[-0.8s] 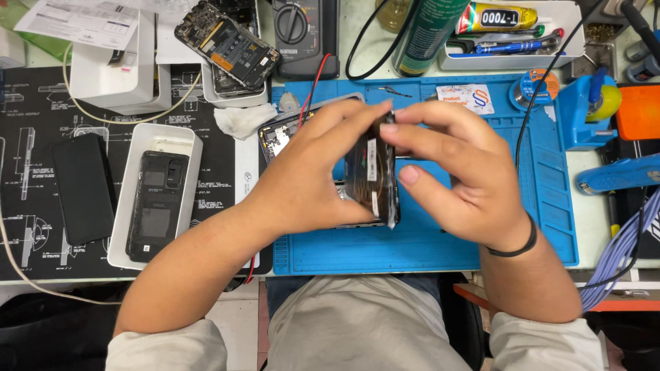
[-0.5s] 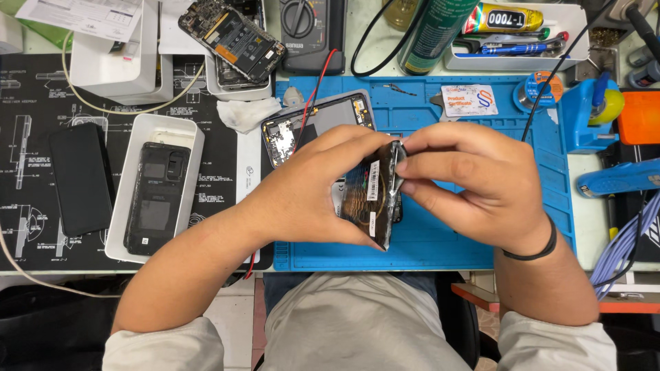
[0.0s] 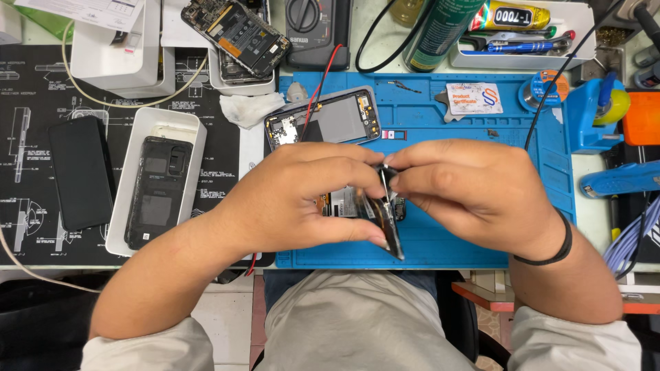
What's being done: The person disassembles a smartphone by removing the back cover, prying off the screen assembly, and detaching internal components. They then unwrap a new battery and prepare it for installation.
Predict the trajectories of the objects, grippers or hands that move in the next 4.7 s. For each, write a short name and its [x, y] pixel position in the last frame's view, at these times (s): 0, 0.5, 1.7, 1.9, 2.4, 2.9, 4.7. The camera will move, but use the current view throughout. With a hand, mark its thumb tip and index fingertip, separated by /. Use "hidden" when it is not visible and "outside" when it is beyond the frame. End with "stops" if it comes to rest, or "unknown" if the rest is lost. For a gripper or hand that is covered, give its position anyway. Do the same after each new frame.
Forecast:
black and gold packaging pouch: [386, 211] [387, 221] [395, 231] [397, 218] [408, 203] [409, 203] [235, 44]
replacement phone screen with flex cable: hidden hidden hidden hidden hidden [410, 211] [458, 131]
left hand: [375, 242]/[376, 192] [375, 240]/[356, 209] [361, 238]/[364, 231] [349, 236]/[351, 227] [377, 233]/[385, 205] [406, 248]/[417, 148] unknown
right hand: [406, 196]/[401, 184] [412, 203]/[395, 195] [446, 235]/[419, 234] [466, 220]/[432, 217] [434, 226]/[431, 192] [433, 224]/[441, 202] [539, 117]/[514, 105]

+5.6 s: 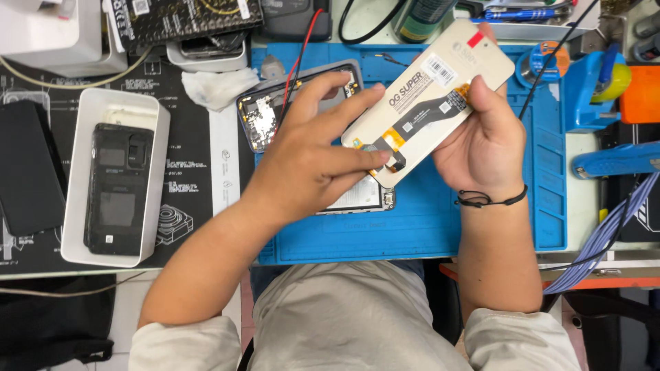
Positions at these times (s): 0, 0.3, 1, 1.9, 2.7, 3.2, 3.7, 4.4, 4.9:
replacement phone screen with flex cable: [428, 103] [440, 91] [408, 111] [372, 119] [347, 120] [426, 154] [379, 159] [413, 133] [394, 144]
left hand: [367, 175]/[384, 158] [370, 172]/[389, 158] [366, 185]/[372, 130] [353, 142]/[348, 119] [329, 125]/[321, 90] [318, 128]/[326, 128] [327, 131]/[363, 98] [368, 150]/[369, 129] [363, 156]/[360, 162]
right hand: [485, 83]/[473, 38] [475, 100]/[444, 65] [408, 121]/[409, 70] [375, 124]/[383, 87] [326, 195]/[400, 88] [374, 214]/[403, 104] [378, 219]/[371, 124] [452, 91]/[376, 100] [419, 126]/[364, 105]

